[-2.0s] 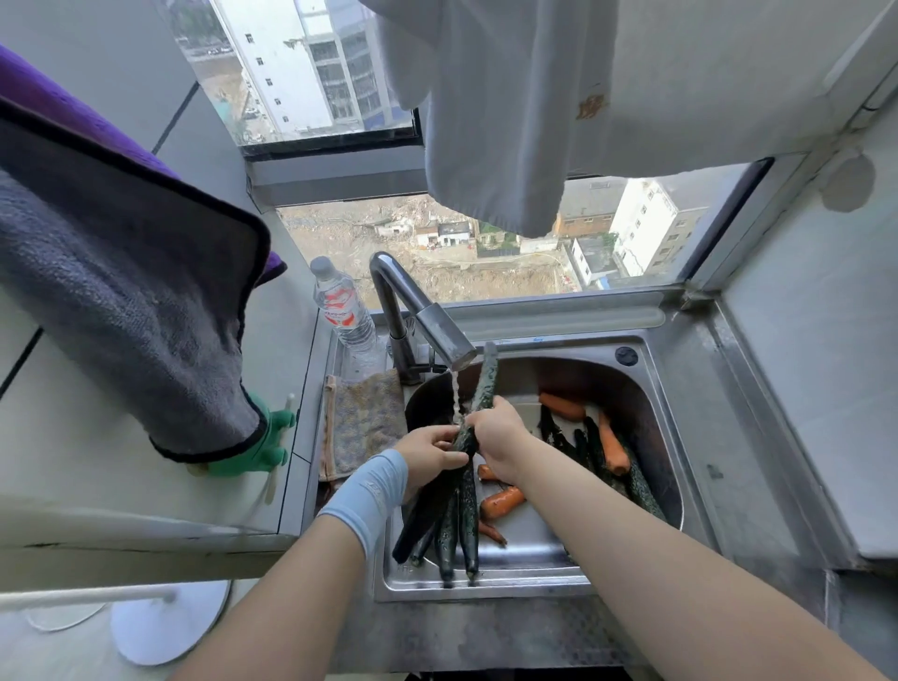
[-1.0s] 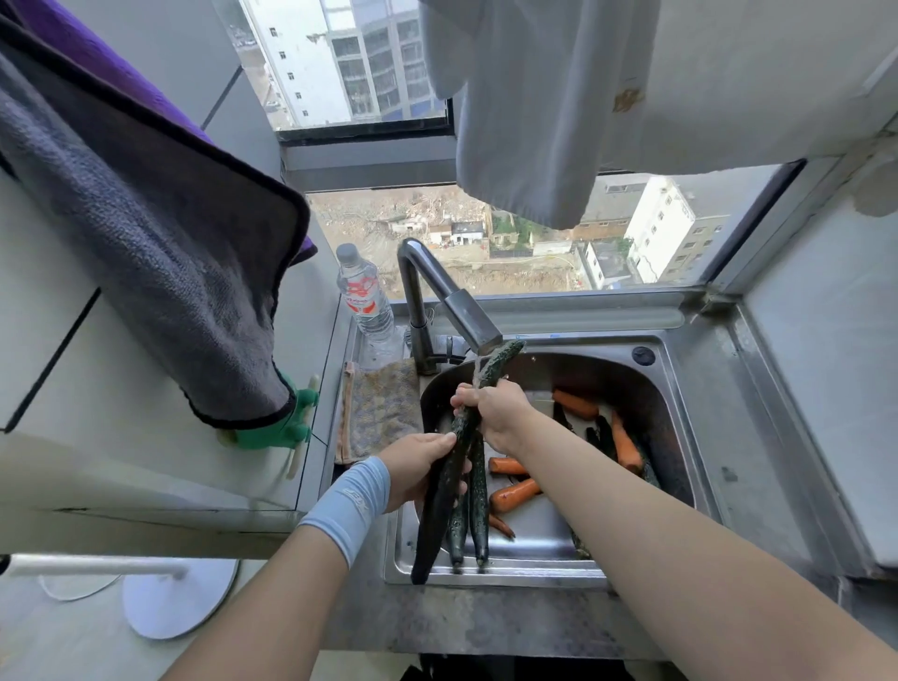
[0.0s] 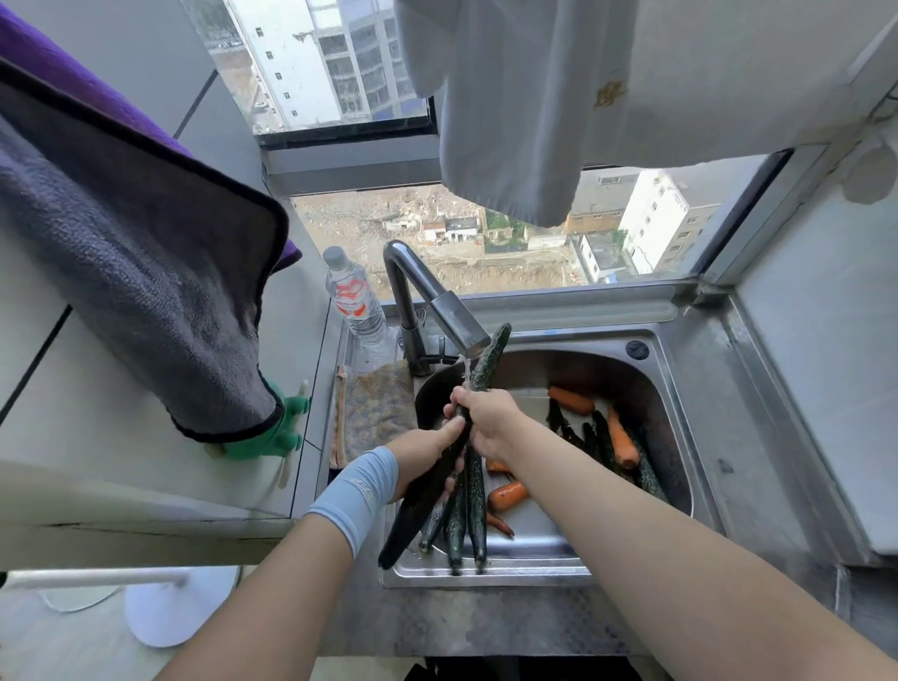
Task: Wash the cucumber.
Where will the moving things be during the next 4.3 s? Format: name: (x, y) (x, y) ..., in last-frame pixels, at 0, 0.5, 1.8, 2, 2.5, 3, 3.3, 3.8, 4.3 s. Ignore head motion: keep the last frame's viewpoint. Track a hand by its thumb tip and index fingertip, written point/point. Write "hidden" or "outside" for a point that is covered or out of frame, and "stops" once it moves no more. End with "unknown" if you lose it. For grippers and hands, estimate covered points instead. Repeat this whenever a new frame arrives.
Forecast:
long dark green cucumber: (449, 452) (432, 484) (420, 522) (402, 520) (455, 479) (458, 479) (458, 479) (458, 479) hidden
long dark green cucumber: hidden hidden hidden hidden (587, 472) (587, 472) (612, 505) (609, 495) (496, 446)
left hand: (465, 424)/(464, 456) (453, 475)/(446, 482) (432, 515)/(431, 519) (417, 507)/(419, 509) (460, 507)/(453, 489) (482, 468)/(488, 462) (561, 475)/(564, 475) (579, 459)/(572, 488) (495, 467)/(499, 441)
right hand: (454, 397)/(455, 401) (446, 404)/(451, 401) (476, 384)/(460, 405) (463, 395)/(443, 408) (446, 480)/(450, 482) (495, 462)/(487, 457) (598, 504)/(603, 493) (575, 478)/(594, 491) (492, 431)/(486, 444)

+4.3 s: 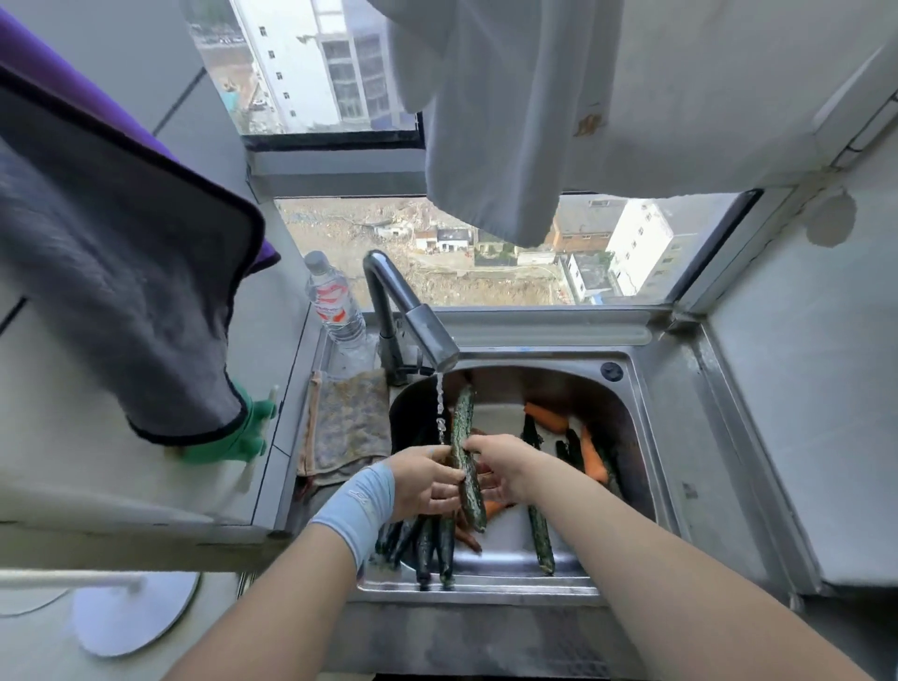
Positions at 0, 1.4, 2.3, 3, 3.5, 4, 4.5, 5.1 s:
long dark green cucumber: (464, 461) (425, 407) (420, 425) (421, 435) (454, 454) (467, 462) (430, 467) (408, 475)
left hand: (463, 482)/(470, 455) (437, 391)/(451, 396) (427, 410)/(445, 421) (433, 419)/(438, 432) (462, 437)/(470, 448) (456, 440)/(476, 448) (440, 451)/(449, 432) (419, 468)/(429, 470)
right hand: (463, 445)/(456, 458) (432, 409)/(429, 386) (456, 393)/(458, 408) (423, 407)/(431, 438) (469, 466)/(460, 458) (468, 484)/(478, 469) (435, 426)/(429, 444) (416, 426)/(410, 431)

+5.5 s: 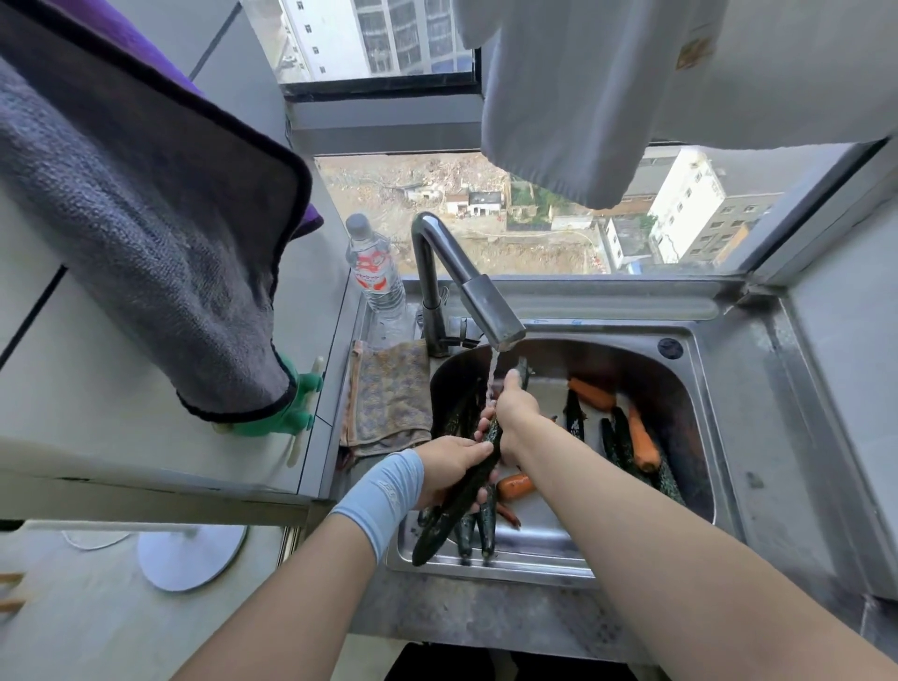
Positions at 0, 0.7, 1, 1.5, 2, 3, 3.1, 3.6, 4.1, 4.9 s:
long dark green cucumber: (480, 463) (521, 436) (547, 450) (475, 430) (466, 428) (491, 421) (496, 415) (504, 436) (511, 441) (512, 467)
left hand: (491, 445)/(500, 464) (503, 437)/(500, 448) (478, 400)/(475, 371) (484, 437)/(484, 458) (461, 413)/(472, 445) (503, 405)/(511, 414) (509, 405)/(511, 423) (495, 413)/(500, 414) (494, 408)/(499, 405) (447, 365)/(473, 385)
right hand: (511, 370)/(487, 404) (516, 447)/(528, 423) (525, 430)/(535, 449) (466, 410)/(464, 416) (459, 407)/(458, 406) (483, 409)/(491, 443) (483, 425)/(489, 464) (517, 466)/(514, 461) (507, 438)/(521, 468) (488, 452)/(490, 456)

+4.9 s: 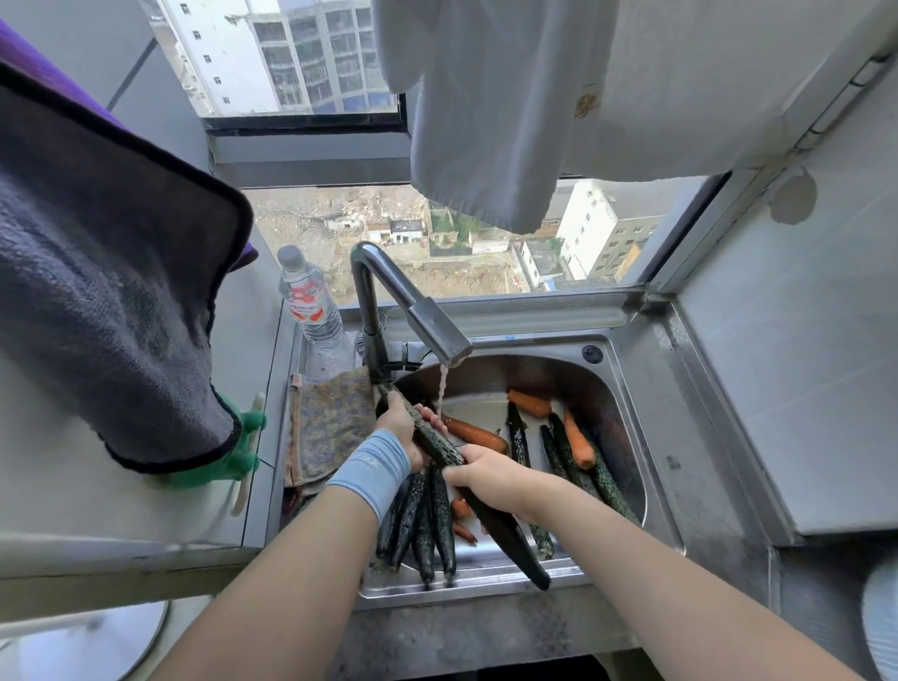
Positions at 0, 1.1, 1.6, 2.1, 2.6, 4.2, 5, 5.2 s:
long dark green cucumber: (467, 482) (487, 478) (500, 489) (502, 502) (457, 476) (441, 475) hidden hidden
slender bumpy green cucumber: (526, 475) (526, 475) (526, 475) (526, 475) (526, 475) (549, 476) (485, 461) (448, 454)
left hand: (394, 390)/(422, 406) (436, 395)/(450, 398) (435, 406)/(440, 410) (423, 415)/(443, 421) (441, 471)/(456, 469) (528, 470)/(524, 486) (454, 444)/(467, 441) (431, 438)/(449, 443)
right hand: (443, 470)/(446, 474) (469, 456)/(473, 477) (465, 450)/(468, 479) (469, 460)/(472, 486) (446, 468)/(444, 467) (525, 527)/(531, 520) (459, 445)/(456, 462) (432, 432)/(429, 446)

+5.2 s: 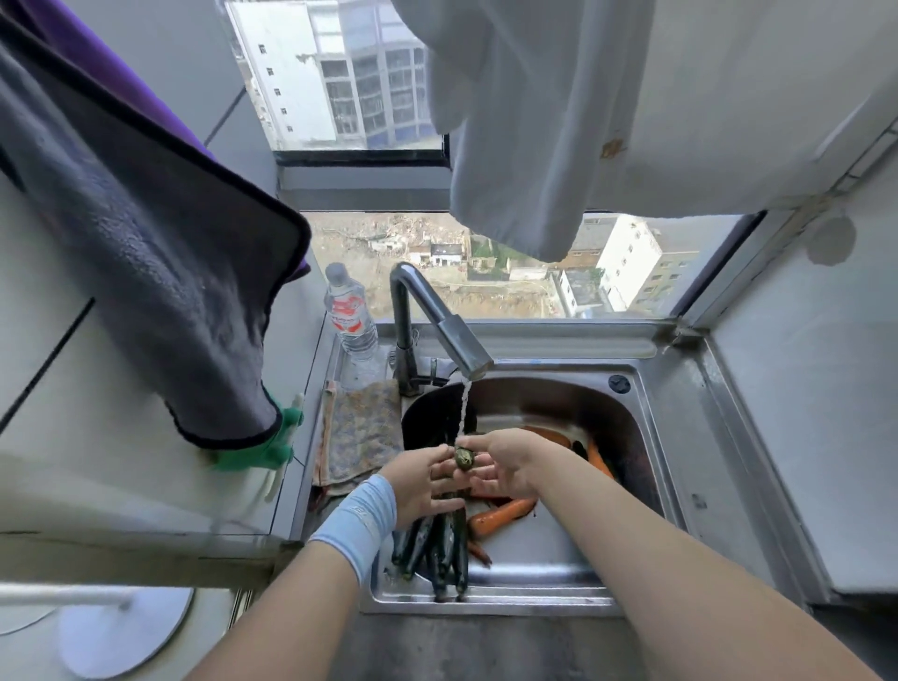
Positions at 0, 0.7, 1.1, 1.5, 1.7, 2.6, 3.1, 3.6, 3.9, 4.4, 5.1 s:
slender bumpy green cucumber: (463, 458) (452, 423) (451, 432) (458, 448) (455, 464) (458, 477) (493, 475) (503, 464) (503, 457) (495, 442) (487, 445)
left hand: (452, 450)/(469, 457) (447, 421)/(460, 416) (453, 413)/(466, 424) (459, 448)/(461, 446) (458, 467)/(459, 467) (465, 510)/(469, 502) (447, 435)/(450, 444) (432, 425)/(424, 422) (431, 428)/(426, 428) (467, 468)/(463, 459) (466, 456)/(472, 428)
right hand: (453, 444)/(449, 458) (450, 415)/(443, 413) (451, 419)/(457, 422) (495, 424)/(487, 430) (519, 444)/(494, 443) (453, 463)/(449, 468) (475, 451)/(478, 476) (502, 441)/(513, 462) (466, 469)/(463, 436) (490, 458)/(470, 434) (480, 455)/(474, 431)

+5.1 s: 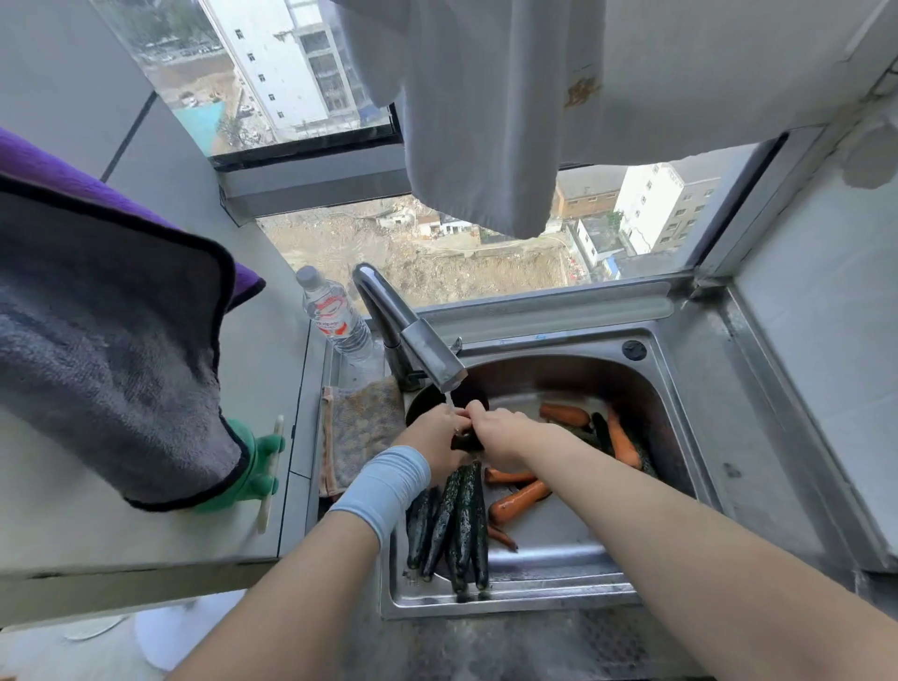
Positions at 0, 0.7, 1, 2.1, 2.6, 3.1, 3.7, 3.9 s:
slender bumpy green cucumber: (491, 438) (468, 411) (460, 424) (483, 429) (461, 434) (480, 428) (493, 423) (490, 424)
left hand: (469, 454)/(474, 422) (448, 430)/(450, 449) (445, 428)/(455, 465) (473, 441)/(474, 451) (437, 431)/(441, 470) (457, 423)/(466, 431) (460, 430)/(463, 423) (454, 406)/(452, 424)
right hand: (486, 449)/(478, 424) (466, 438)/(492, 405) (437, 422)/(437, 437) (465, 425)/(450, 434) (429, 429)/(430, 437) (477, 415)/(477, 408) (470, 403)/(476, 410) (464, 406)/(472, 414)

